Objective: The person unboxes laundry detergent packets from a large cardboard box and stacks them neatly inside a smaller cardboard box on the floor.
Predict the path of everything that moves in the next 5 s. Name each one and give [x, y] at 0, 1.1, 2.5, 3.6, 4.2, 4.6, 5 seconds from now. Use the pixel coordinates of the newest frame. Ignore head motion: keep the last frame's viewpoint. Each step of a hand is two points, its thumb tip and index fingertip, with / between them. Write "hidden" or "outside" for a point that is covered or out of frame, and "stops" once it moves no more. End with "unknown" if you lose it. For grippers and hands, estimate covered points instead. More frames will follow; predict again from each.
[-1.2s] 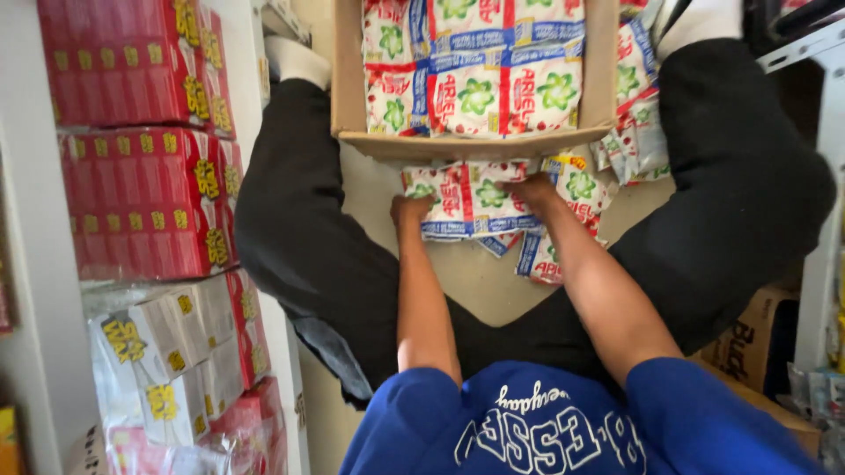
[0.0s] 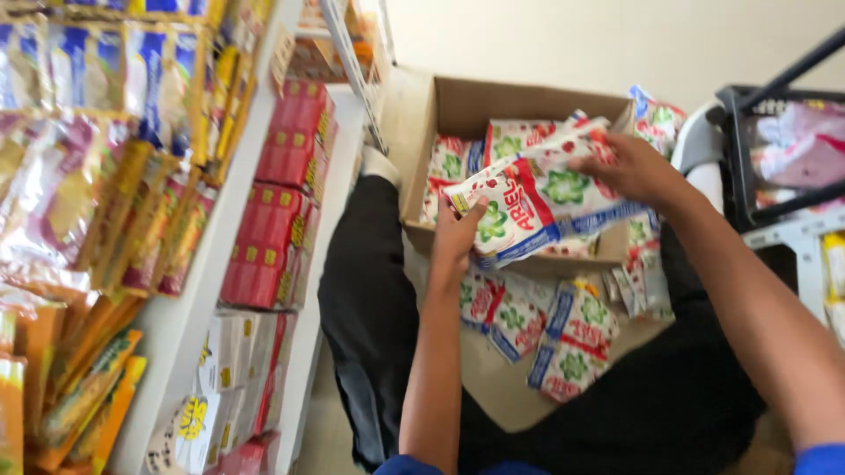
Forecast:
folded bundle of Ariel detergent packets: [535, 198] [447, 138] [449, 153] [454, 154] [484, 216] stops
left hand: [485, 200]/[472, 191] [466, 198]/[425, 197] [497, 225]/[484, 221] [492, 228]/[479, 194] [510, 284]/[507, 279] [484, 315]/[478, 306] [476, 302]/[442, 284]
right hand: [571, 164]/[582, 157] [440, 148]/[453, 138] [458, 184]/[449, 140] [488, 183]/[489, 154] [526, 281]/[532, 267] [523, 332]/[537, 319] [537, 333]/[552, 318]

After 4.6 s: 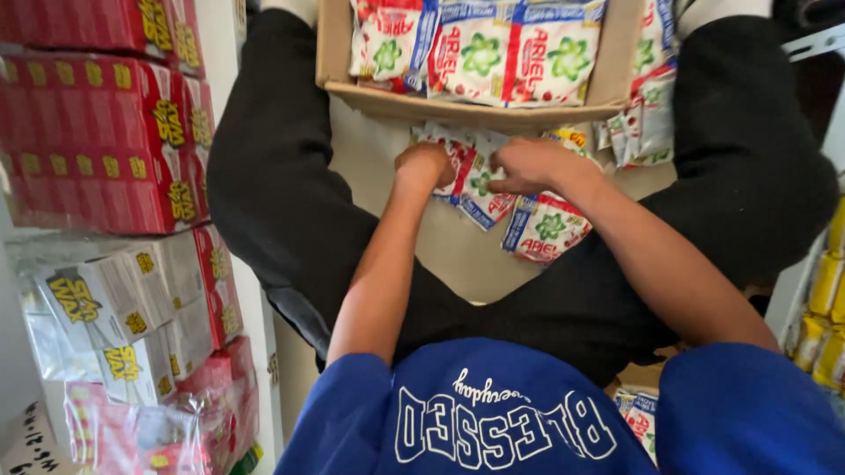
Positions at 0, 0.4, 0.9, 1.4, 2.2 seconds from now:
folded bundle of Ariel detergent packets: [469, 173] [465, 168] [467, 185] stops
left hand: [444, 170]/[438, 160] [436, 156]/[395, 139] [446, 128]/[405, 138] [432, 144]/[416, 121] [431, 170]/[432, 151]
right hand: [486, 186]/[502, 169] [505, 182]/[521, 163] [492, 198]/[507, 162] [493, 207]/[485, 173] [504, 197]/[502, 159]

